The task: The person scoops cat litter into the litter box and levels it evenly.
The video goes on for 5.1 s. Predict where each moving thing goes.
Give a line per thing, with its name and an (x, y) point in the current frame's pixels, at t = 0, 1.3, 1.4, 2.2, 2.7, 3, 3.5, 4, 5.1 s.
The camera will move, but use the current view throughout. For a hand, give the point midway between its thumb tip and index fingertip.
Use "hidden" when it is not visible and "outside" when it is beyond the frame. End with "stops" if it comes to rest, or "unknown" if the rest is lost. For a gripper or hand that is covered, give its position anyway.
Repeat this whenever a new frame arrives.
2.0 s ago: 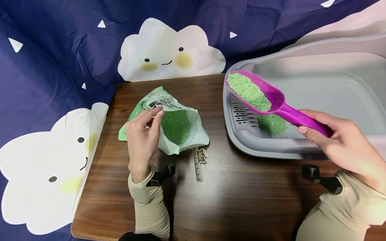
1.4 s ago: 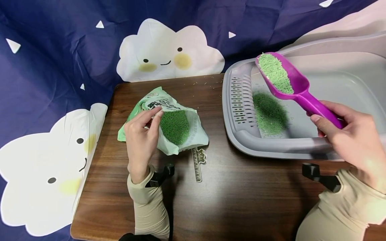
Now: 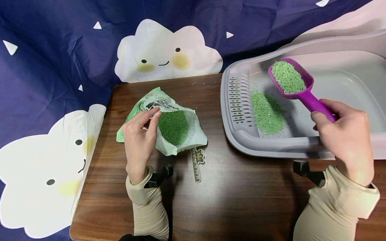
purple plastic scoop: (300, 88) (299, 93) (299, 93) (295, 92) (297, 88) (298, 86) (300, 84) (291, 80) (254, 95)
right hand: (320, 108) (318, 107) (317, 107) (312, 107) (314, 106) (316, 105) (319, 104) (316, 104) (289, 117)

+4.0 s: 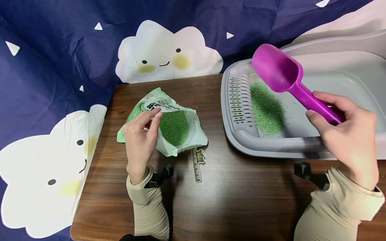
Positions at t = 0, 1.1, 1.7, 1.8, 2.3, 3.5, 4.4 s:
purple plastic scoop: (291, 80) (254, 95) (223, 135) (221, 134) (205, 138) (197, 139) (194, 139)
right hand: (316, 104) (289, 117) (263, 144) (258, 146) (234, 148) (215, 148) (215, 152)

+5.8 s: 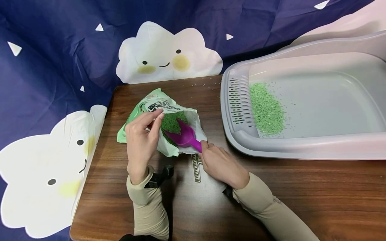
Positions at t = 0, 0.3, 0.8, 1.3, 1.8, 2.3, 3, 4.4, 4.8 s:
purple plastic scoop: (186, 137) (186, 136) (184, 133) (184, 132) (186, 132) (185, 132) (186, 132) (193, 134) (198, 132)
right hand: (206, 153) (205, 149) (201, 142) (202, 144) (205, 144) (205, 145) (205, 144) (219, 144) (226, 143)

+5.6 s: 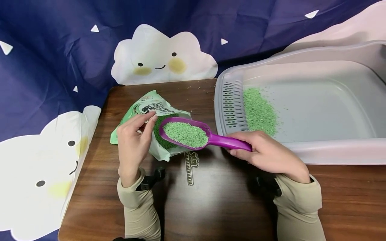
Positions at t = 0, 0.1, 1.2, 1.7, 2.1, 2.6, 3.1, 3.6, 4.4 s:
purple plastic scoop: (201, 137) (203, 136) (226, 124) (251, 108) (277, 89) (305, 81) (315, 82) (313, 87) (311, 96)
right hand: (231, 150) (233, 149) (260, 144) (279, 129) (298, 119) (317, 113) (326, 111) (331, 112) (328, 115)

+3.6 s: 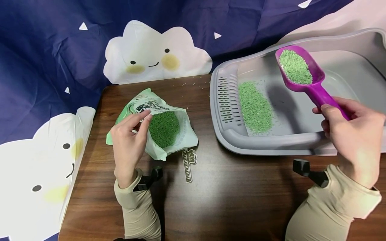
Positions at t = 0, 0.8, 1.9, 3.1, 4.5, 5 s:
purple plastic scoop: (308, 80) (305, 89) (299, 96) (301, 94) (300, 90) (299, 89)
right hand: (326, 104) (322, 108) (318, 108) (318, 105) (316, 104) (315, 105)

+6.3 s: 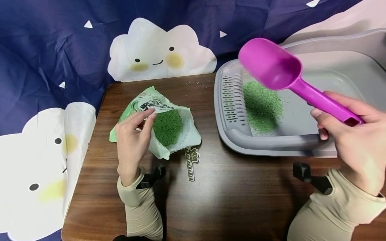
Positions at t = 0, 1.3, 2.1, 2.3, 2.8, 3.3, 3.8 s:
purple plastic scoop: (289, 76) (227, 130) (197, 139) (199, 136) (198, 138) (193, 136) (188, 136)
right hand: (324, 104) (269, 135) (219, 144) (217, 145) (218, 147) (209, 144) (207, 150)

